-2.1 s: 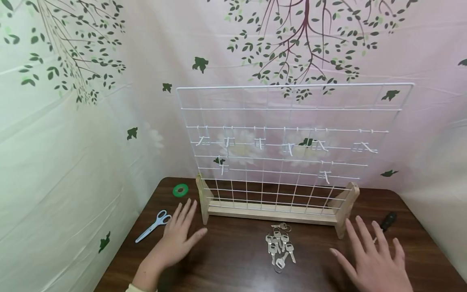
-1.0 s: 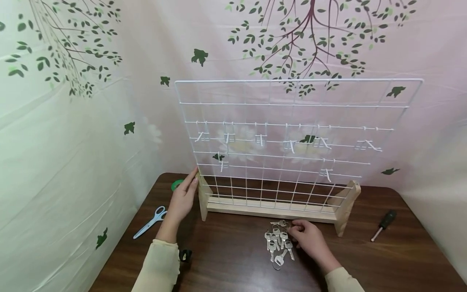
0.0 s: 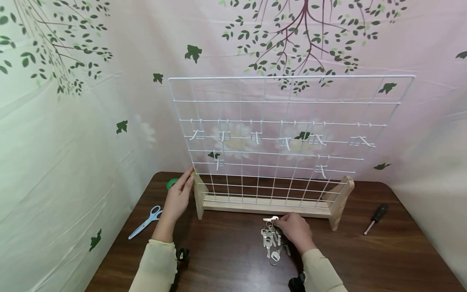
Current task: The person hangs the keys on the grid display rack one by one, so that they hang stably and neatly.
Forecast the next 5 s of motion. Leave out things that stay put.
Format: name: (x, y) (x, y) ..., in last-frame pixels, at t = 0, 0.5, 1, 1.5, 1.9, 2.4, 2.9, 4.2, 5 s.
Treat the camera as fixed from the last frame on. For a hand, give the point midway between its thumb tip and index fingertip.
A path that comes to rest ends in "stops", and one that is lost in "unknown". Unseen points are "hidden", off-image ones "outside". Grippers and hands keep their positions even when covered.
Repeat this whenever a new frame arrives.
silver key on ring: (272, 219) (274, 220) (269, 227) (256, 210) (242, 199) (219, 187) (194, 166) (193, 147) (195, 145)
right hand: (281, 229) (282, 229) (279, 229) (267, 218) (253, 202) (220, 182) (197, 161) (196, 150) (272, 192)

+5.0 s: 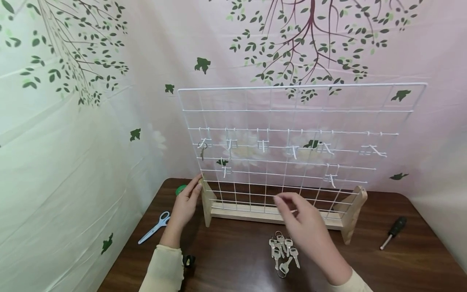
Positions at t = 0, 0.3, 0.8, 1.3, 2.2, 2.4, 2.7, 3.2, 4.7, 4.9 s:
silver key on ring: (295, 255) (295, 255) (295, 255) (295, 255) (295, 253) (295, 252) (294, 252) (294, 252) (291, 248) (285, 246)
right hand: (278, 200) (302, 213) (306, 235) (304, 248) (299, 256) (299, 256) (300, 258) (299, 258) (290, 244) (285, 241)

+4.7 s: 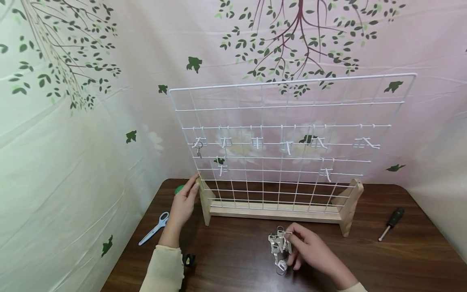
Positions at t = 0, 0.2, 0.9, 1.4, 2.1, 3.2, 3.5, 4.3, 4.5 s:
silver key on ring: (288, 243) (282, 242) (249, 214) (226, 196) (221, 189) (223, 178) stops
right hand: (288, 240) (282, 237) (250, 210) (226, 191) (221, 185) (236, 182) (255, 184) (293, 225) (294, 234)

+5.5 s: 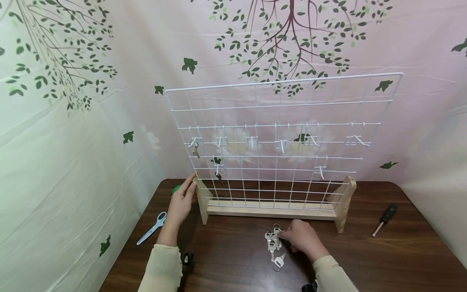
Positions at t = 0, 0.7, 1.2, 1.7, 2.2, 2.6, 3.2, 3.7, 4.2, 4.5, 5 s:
silver key on ring: (282, 235) (280, 234) (280, 235) (279, 232) (282, 239) (282, 236) (273, 225) (256, 208) (231, 183) (226, 176) (219, 163)
right hand: (289, 242) (288, 240) (286, 240) (286, 240) (287, 239) (285, 234) (274, 221) (255, 203) (231, 178) (225, 169) (219, 159)

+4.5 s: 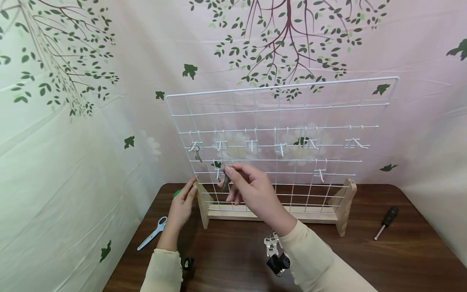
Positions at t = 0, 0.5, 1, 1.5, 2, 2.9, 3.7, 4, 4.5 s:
silver key on ring: (226, 179) (220, 167) (218, 164) (222, 162) (222, 158) stops
right hand: (226, 172) (219, 163) (220, 160) (222, 160) (243, 174) (284, 228) (284, 237) stops

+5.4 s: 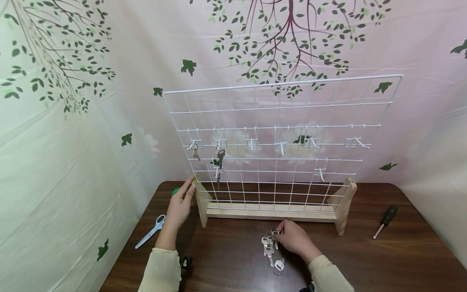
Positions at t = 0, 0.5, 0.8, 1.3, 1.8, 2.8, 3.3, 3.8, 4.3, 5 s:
silver key on ring: (275, 238) (276, 240) (277, 242) (277, 242) (280, 242) (260, 211) (252, 175) (249, 166) (251, 162) (250, 155)
right hand: (280, 238) (281, 239) (280, 239) (282, 240) (281, 241) (261, 203) (254, 168) (252, 159) (253, 157) (261, 154)

